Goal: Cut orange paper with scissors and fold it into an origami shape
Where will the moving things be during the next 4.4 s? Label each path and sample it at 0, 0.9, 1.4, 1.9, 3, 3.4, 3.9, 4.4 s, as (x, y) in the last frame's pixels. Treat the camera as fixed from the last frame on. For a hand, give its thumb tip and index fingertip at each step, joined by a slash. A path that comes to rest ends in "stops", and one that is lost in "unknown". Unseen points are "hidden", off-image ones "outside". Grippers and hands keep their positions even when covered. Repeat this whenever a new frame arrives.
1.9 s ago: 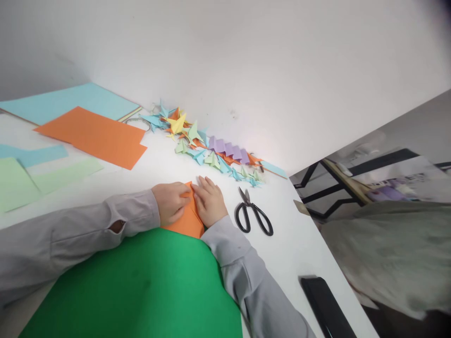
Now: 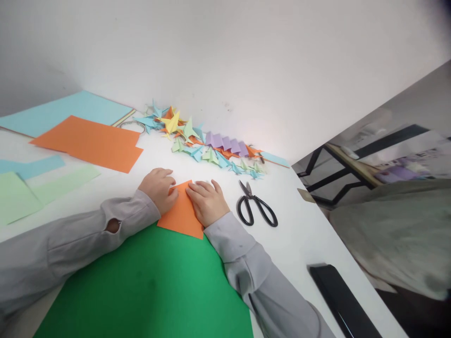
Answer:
left hand: (175, 188)/(175, 187) (183, 194)/(190, 187) (185, 192)/(193, 193) (185, 197)/(194, 193) (182, 198)/(192, 196) (181, 197)/(192, 195) (182, 198)/(191, 198) (181, 200)/(191, 199)
right hand: (192, 198)/(183, 191) (191, 198)/(184, 190) (192, 196)/(188, 186) (191, 196)/(191, 181) stops

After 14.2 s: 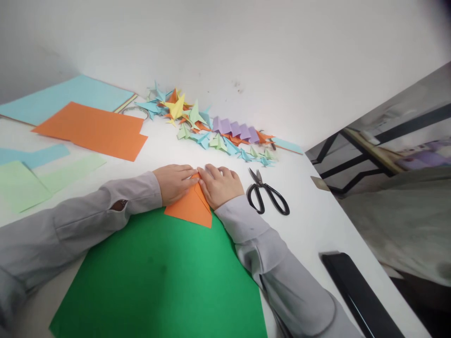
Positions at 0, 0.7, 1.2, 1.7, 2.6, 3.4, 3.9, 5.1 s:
left hand: (188, 188)/(197, 182) (189, 188)/(195, 179) (177, 200)/(186, 195) (172, 204)/(183, 195) (192, 190)/(189, 195) (187, 193)/(187, 193) (181, 201)/(184, 197) (187, 187)/(181, 181)
right hand: (200, 180)/(199, 168) (199, 180)/(198, 168) (200, 180)/(198, 168) (199, 180)/(198, 168) (198, 180)/(191, 170) (196, 182)/(190, 175) stops

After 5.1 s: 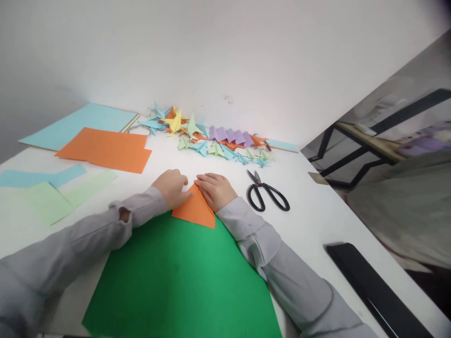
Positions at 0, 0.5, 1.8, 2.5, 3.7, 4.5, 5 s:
folded orange origami paper: (195, 207) (196, 206) (201, 206) (195, 220) (188, 230) (195, 224) (194, 222)
left hand: (190, 193)/(185, 188) (197, 188)/(190, 184) (203, 198)/(194, 191) (215, 200)/(207, 205) (215, 199)/(214, 202) (216, 193)/(203, 197) (217, 189)/(197, 195)
right hand: (199, 187)/(192, 182) (206, 181)/(203, 177) (202, 181)/(204, 178) (209, 173)/(212, 192) (205, 182)/(206, 201) (205, 180)/(201, 194) (210, 176)/(207, 192)

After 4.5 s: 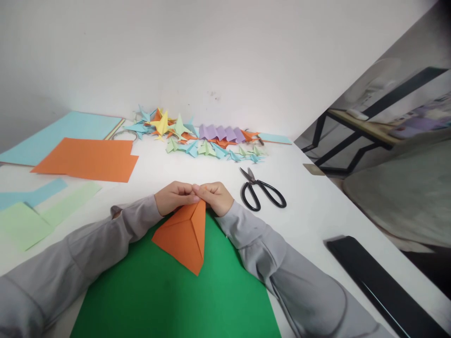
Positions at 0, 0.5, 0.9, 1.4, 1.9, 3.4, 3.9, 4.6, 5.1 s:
folded orange origami paper: (185, 235) (184, 233) (191, 228) (197, 215) (186, 230) (208, 200) (191, 219) (167, 236) (159, 232)
left hand: (205, 199)/(193, 204) (205, 196)/(186, 203) (206, 194)/(185, 204) (198, 192)/(188, 200) (198, 195)/(191, 201) (181, 189)/(179, 196) (204, 204)/(197, 207) (195, 217)/(190, 220) (189, 213)/(177, 215)
right hand: (193, 186)/(192, 200) (197, 181)/(197, 198) (202, 175)/(203, 194) (208, 176)/(212, 185) (194, 189)/(200, 195) (222, 169)/(222, 172) (201, 179)/(204, 187) (199, 206)/(201, 209) (208, 198)/(207, 202)

